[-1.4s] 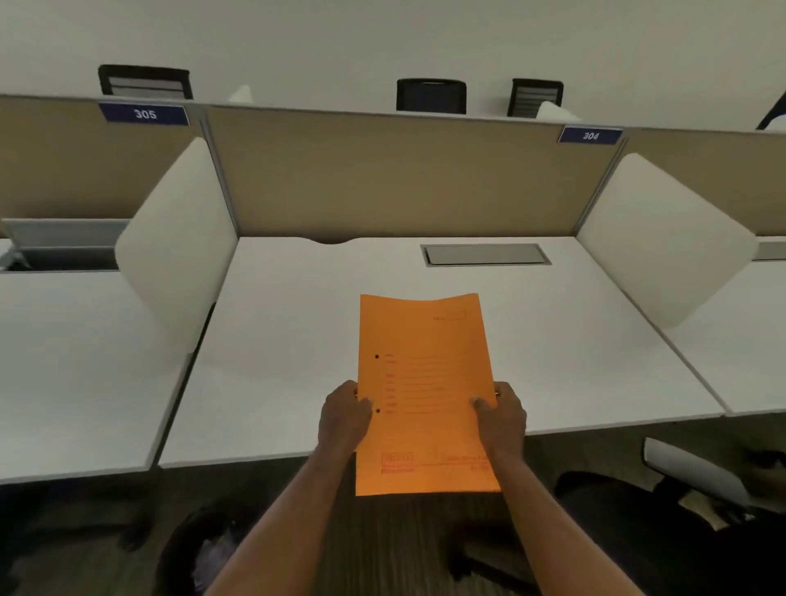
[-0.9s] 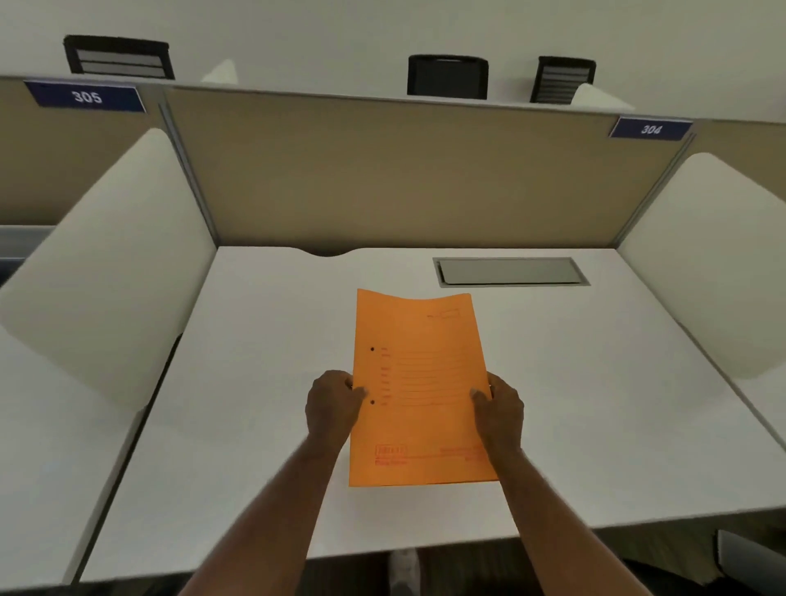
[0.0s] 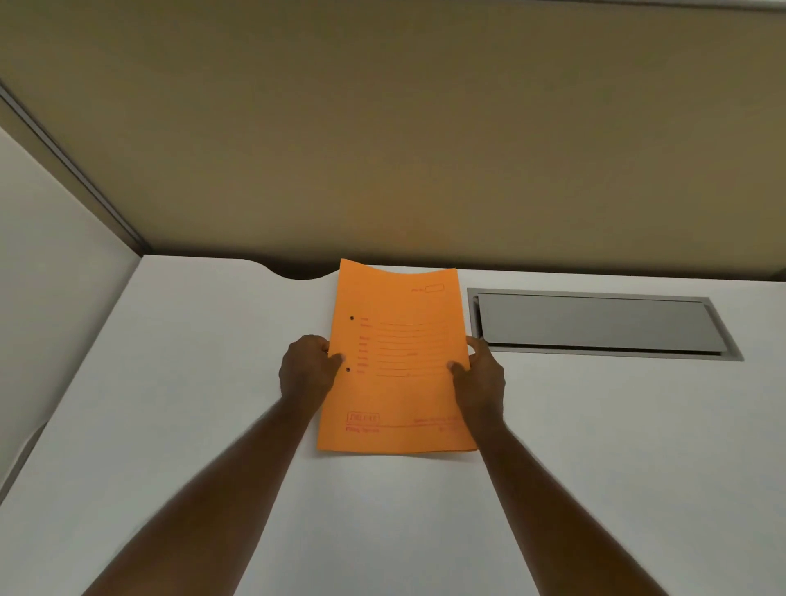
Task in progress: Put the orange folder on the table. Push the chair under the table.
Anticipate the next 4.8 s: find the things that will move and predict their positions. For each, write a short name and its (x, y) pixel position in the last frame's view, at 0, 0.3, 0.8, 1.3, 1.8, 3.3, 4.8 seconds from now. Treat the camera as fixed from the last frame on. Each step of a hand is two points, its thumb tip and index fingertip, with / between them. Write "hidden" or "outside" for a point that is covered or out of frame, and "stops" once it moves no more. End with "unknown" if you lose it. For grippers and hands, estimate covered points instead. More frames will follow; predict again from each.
left hand: (340, 357)/(336, 365) (342, 352)/(328, 358) (349, 370)/(334, 325) outside/(218, 536) unknown
right hand: (453, 357)/(463, 341) (449, 359)/(464, 344) (425, 373)/(451, 340) outside/(396, 552) unknown

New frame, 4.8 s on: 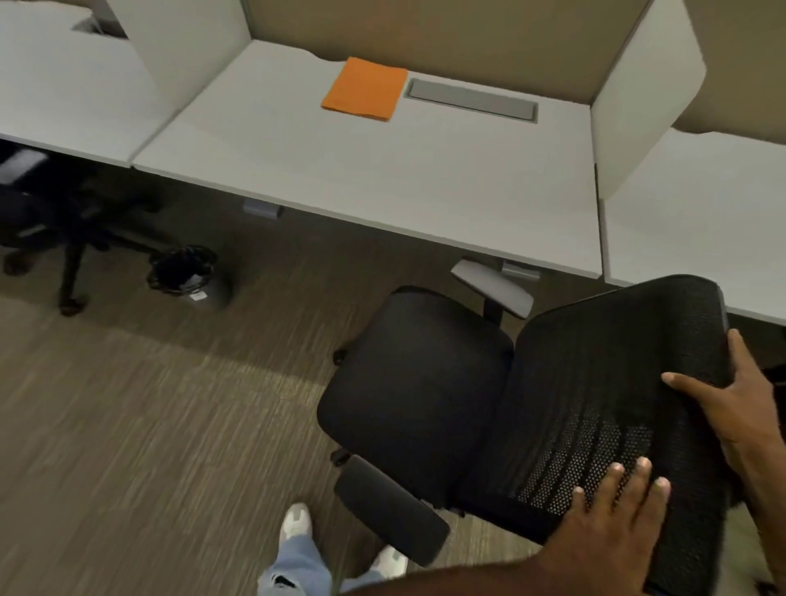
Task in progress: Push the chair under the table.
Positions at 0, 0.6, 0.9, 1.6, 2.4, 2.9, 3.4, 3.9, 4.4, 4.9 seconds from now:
black mesh office chair: (506, 418) (417, 403) (359, 403) (258, 406) (219, 400) (184, 326) (198, 259) (264, 225) (297, 195) (303, 189)
left hand: (618, 545)/(626, 512) (491, 492)/(503, 441) (400, 527)/(407, 441) (152, 511)/(194, 455) (151, 517)/(159, 410) (99, 397)/(132, 300) (148, 237)/(134, 186) (229, 177)/(215, 136) (277, 147)/(258, 103) (288, 128)/(270, 91)
right hand: (658, 376)/(733, 332) (533, 341)/(582, 288) (435, 354)/(441, 341) (305, 482)/(305, 407) (110, 524)/(210, 445) (113, 383)/(195, 401) (131, 296)/(213, 292) (224, 221)/(280, 227) (293, 162)/(342, 124) (315, 153)/(357, 114)

